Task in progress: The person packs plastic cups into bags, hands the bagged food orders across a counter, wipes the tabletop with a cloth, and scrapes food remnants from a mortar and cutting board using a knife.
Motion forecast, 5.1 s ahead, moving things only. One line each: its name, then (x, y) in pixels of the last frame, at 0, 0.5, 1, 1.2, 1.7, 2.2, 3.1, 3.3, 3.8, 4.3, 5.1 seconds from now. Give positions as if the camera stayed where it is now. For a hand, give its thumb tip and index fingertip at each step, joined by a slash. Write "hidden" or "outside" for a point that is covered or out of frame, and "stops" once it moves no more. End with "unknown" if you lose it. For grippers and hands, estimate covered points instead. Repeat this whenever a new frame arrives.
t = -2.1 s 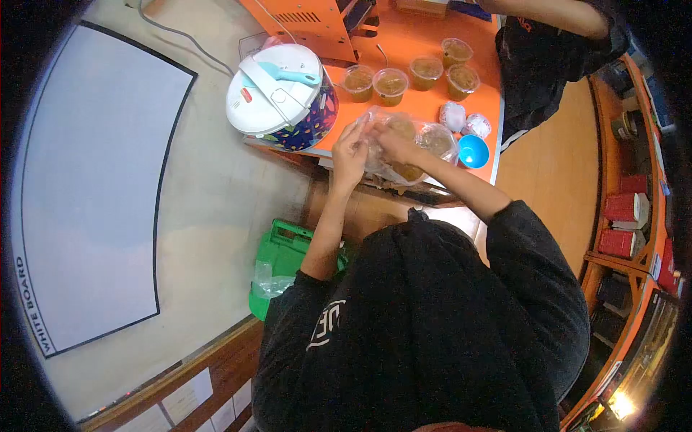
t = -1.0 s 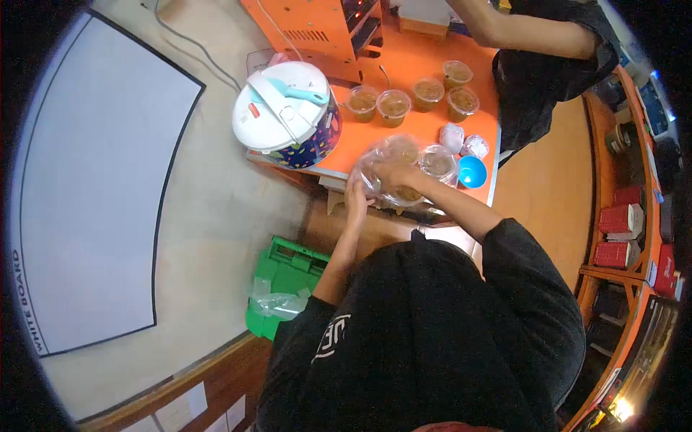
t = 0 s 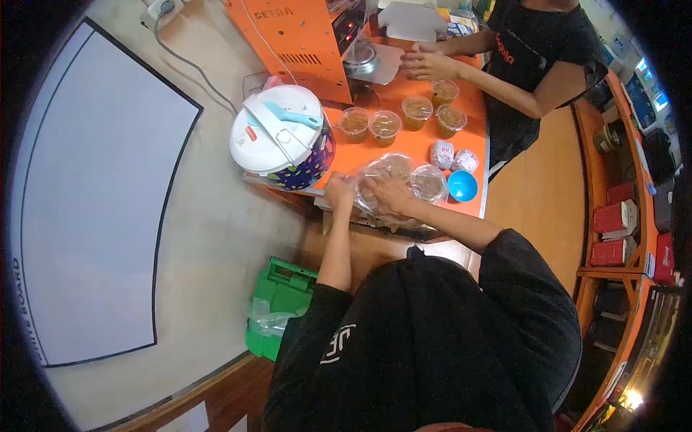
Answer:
plastic cup of brown drink: (371, 195) (370, 191) (375, 179) (375, 167) (417, 132) (418, 137) (418, 137) (418, 137) (420, 132) stops
left hand: (354, 176)/(344, 178) (354, 173)/(348, 175) (357, 175)/(357, 167) (354, 173)/(355, 166) (356, 173)/(346, 163) (413, 203)/(408, 185) (414, 211)/(403, 185) (415, 211)/(403, 186) (435, 141)/(434, 130) (432, 149)/(432, 133) (438, 144)/(434, 131)
right hand: (380, 207)/(365, 182) (380, 203)/(363, 177) (379, 195)/(375, 160) (377, 184)/(375, 145) (414, 143)/(422, 112) (428, 136)/(429, 114) (437, 152)/(437, 145) (447, 146)/(446, 142) (446, 144)/(450, 140) (445, 141)/(444, 129) (450, 140)/(447, 134)

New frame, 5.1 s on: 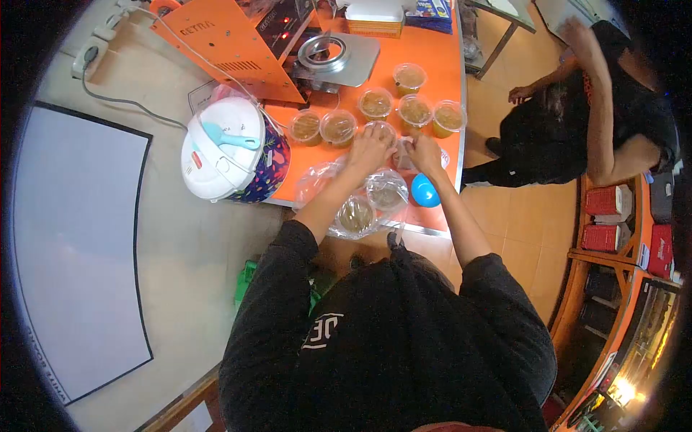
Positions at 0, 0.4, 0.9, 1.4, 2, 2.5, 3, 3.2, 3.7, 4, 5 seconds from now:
clear plastic bag: (351, 199) (351, 199) (351, 199) (342, 196) (340, 198) (340, 196) (346, 196) (336, 207) (329, 207) (323, 202) (332, 195)
plastic cup of brown drink: (378, 136) (375, 140) (366, 143) (345, 157) (345, 157) (345, 157) (345, 157) (345, 157) (345, 157) hidden hidden
plastic cup of brown drink: (338, 127) (338, 127) (338, 127) (338, 127) (335, 124) (307, 130) (295, 163) (308, 194) stops
plastic cup of brown drink: (386, 191) (386, 191) (386, 191) (386, 191) (386, 191) (386, 191) (386, 191) hidden hidden hidden (365, 198)
left hand: (394, 149)/(390, 133) (356, 143)/(352, 139) (303, 170)/(290, 152) (324, 226)/(322, 220) (305, 195)/(295, 183) (291, 183)/(302, 179) (294, 178)/(303, 173) (289, 175)/(298, 171) (284, 172)/(293, 168) (279, 169)/(288, 166) (363, 217)/(340, 189)
right hand: (408, 142)/(405, 135) (413, 143)/(411, 133) (373, 136)/(376, 126) (358, 231)/(332, 213) (325, 125)/(324, 114) (296, 144)/(293, 118) (296, 164)/(290, 135) (309, 205)/(308, 178) (303, 213)/(298, 183) (307, 199)/(301, 183) (364, 214)/(363, 180)

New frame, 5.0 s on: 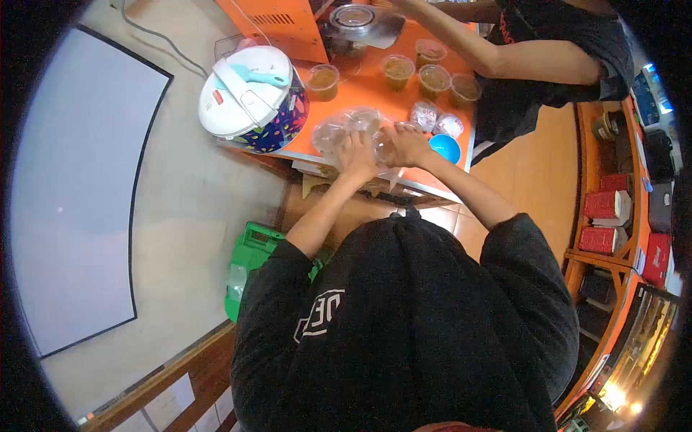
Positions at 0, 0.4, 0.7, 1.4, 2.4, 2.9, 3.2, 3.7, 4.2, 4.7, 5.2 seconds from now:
clear plastic bag: (357, 143) (363, 145) (367, 148) (364, 145) (366, 144) (364, 143) (370, 139) (373, 149) (366, 151) (375, 127) (373, 128)
plastic cup of brown drink: (389, 147) (399, 116) stops
left hand: (387, 164)/(367, 134) (382, 178)/(380, 166) (383, 183)/(385, 168) (381, 173)/(383, 167) (379, 156)/(385, 161) (381, 151)/(386, 154) (383, 163)/(386, 168) (417, 181)/(417, 168) (375, 170)/(370, 149) (397, 166)/(395, 135) (401, 168)/(406, 153)
right hand: (388, 162)/(388, 130) (406, 141)/(412, 149) (417, 132)/(413, 135) (406, 144)/(400, 133) (405, 123)/(410, 120) (394, 138)/(394, 134) (405, 102)/(410, 103) (380, 131)/(377, 120) (388, 141)/(393, 120) (408, 92)/(408, 76) (423, 77)/(425, 58)

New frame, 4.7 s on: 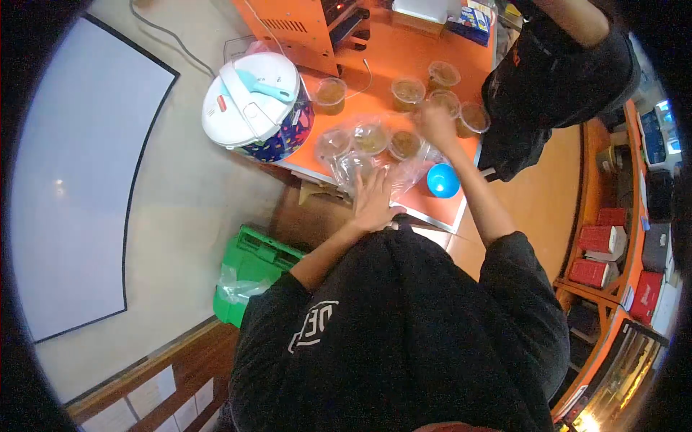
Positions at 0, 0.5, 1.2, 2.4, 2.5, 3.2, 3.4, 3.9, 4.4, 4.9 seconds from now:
plastic cup of brown drink: (443, 105) (437, 99) (387, 170) (379, 174) (377, 173) (377, 159) stops
left hand: (394, 196)/(395, 166) (397, 199)/(405, 184) (404, 210)/(408, 204) (348, 173)/(347, 157) (350, 174)/(346, 156) (349, 132)/(348, 123) (408, 185)/(418, 154) (411, 179)/(419, 153) (403, 170)/(412, 148) (335, 108)/(330, 109)
right hand: (415, 121)/(417, 103) (432, 105)/(437, 85) (395, 187)/(395, 156) (390, 198)/(398, 167) (389, 196)/(394, 168) (442, 183)/(444, 176) (439, 180)/(436, 171) (438, 153)/(439, 144) (433, 119)/(436, 108) (342, 154)/(349, 124)

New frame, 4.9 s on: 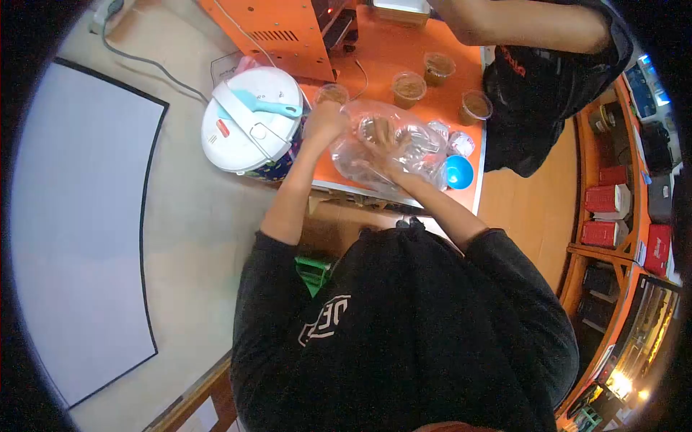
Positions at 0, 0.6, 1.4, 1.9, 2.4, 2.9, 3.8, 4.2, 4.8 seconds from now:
left hand: (344, 116)/(339, 118) (349, 106)/(348, 92) (430, 191)/(442, 164) (363, 171)/(350, 143) (346, 149)/(349, 138) (394, 130)/(398, 127) (381, 178)/(380, 176) (370, 176)/(368, 170) (392, 147)/(383, 132)
right hand: (356, 161)/(358, 130) (363, 163)/(356, 137) (459, 200)/(463, 201) (459, 148)/(456, 133) (446, 137)/(438, 120) (391, 118)/(391, 103) (386, 113)/(395, 112) (380, 90)/(382, 102) (366, 110)/(377, 123)

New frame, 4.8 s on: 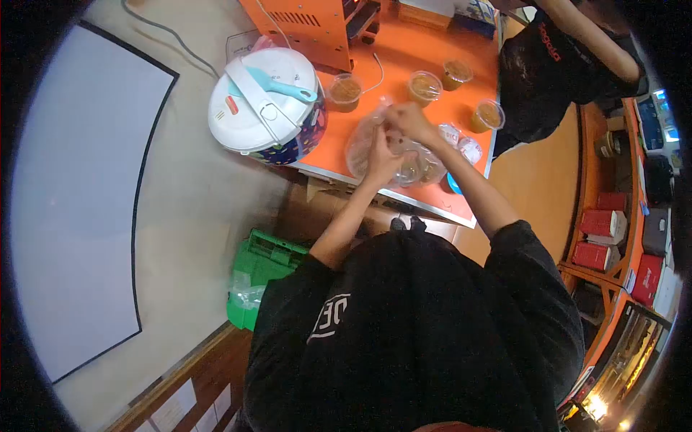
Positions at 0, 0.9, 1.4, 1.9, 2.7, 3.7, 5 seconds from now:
clear plastic bag: (394, 151) (395, 154) (400, 155) (400, 152) (392, 151) (404, 170) outside
left hand: (404, 145)/(397, 129) (397, 138)/(391, 135) (390, 152)/(389, 153) (416, 196)/(416, 191) (428, 162)/(440, 182) (348, 185)/(372, 182) (515, 359)/(511, 357)
right hand: (383, 104)/(392, 119) (400, 139)/(398, 122) (396, 143)/(395, 134) (432, 129)/(437, 124) (434, 154)/(442, 137) (408, 167)/(407, 158) outside

